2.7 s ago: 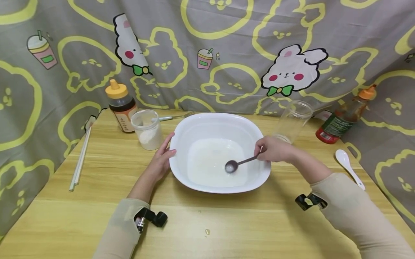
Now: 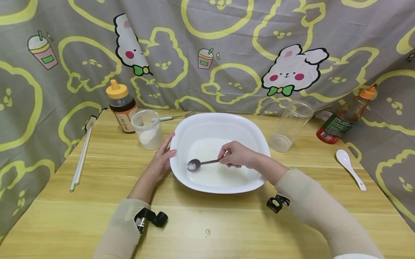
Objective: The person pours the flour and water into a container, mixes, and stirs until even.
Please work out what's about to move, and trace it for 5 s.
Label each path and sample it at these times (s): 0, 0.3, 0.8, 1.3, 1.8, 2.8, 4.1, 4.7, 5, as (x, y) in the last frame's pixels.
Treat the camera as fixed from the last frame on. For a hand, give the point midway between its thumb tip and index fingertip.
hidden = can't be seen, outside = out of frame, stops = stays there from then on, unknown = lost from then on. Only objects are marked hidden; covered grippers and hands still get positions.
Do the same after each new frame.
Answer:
brown long-handled spoon: (206, 163) (219, 175) (252, 156) (227, 146) (209, 171) (227, 146) (245, 149) (210, 149) (207, 167)
right hand: (221, 162) (235, 170) (264, 152) (239, 148) (227, 169) (238, 148) (256, 149) (220, 152) (221, 166)

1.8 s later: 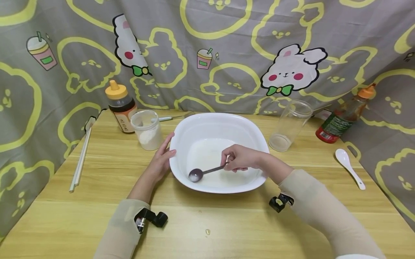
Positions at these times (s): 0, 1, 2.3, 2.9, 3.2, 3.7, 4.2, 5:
brown long-handled spoon: (209, 171) (227, 146) (244, 149) (210, 149) (206, 166) (243, 169) (232, 144) (207, 169)
right hand: (226, 169) (238, 147) (255, 149) (220, 152) (221, 166) (257, 163) (242, 146) (221, 168)

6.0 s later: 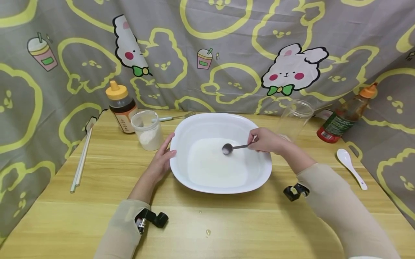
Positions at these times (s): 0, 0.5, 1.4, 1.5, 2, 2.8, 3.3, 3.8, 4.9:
brown long-handled spoon: (239, 147) (212, 165) (241, 145) (236, 145) (240, 164) (215, 146) (212, 175) (246, 160) (248, 156)
right hand: (249, 147) (227, 164) (251, 147) (245, 148) (255, 160) (224, 150) (230, 171) (260, 156) (261, 155)

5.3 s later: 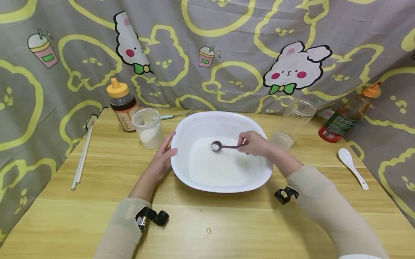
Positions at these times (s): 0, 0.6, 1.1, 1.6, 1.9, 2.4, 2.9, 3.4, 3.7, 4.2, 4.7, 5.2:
brown long-handled spoon: (228, 147) (238, 168) (229, 147) (226, 174) (248, 166) (241, 143) (212, 156) (242, 169) (249, 150) (216, 149) (232, 169) (239, 147)
right hand: (240, 150) (254, 165) (240, 151) (243, 169) (264, 160) (250, 144) (225, 158) (258, 166) (259, 152) (228, 152) (248, 165) (250, 148)

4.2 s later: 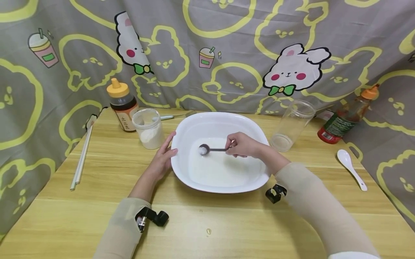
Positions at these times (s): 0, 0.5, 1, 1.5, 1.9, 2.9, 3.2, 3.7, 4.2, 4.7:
brown long-handled spoon: (217, 150) (232, 169) (239, 148) (230, 167) (244, 150) (245, 153) (224, 149) (237, 164) (233, 144) (228, 159)
right hand: (228, 153) (248, 165) (250, 149) (247, 164) (256, 149) (257, 150) (237, 149) (251, 159) (245, 144) (242, 156)

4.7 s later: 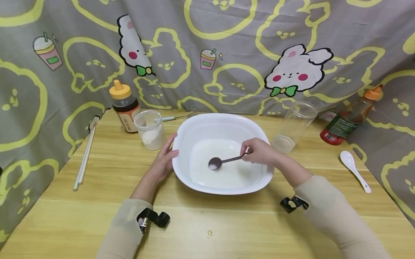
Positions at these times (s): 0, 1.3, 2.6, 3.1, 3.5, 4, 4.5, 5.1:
brown long-handled spoon: (229, 160) (247, 156) (248, 167) (228, 146) (227, 169) (248, 150) (224, 165) (248, 147)
right hand: (243, 158) (260, 154) (262, 160) (241, 147) (244, 164) (259, 149) (241, 163) (259, 147)

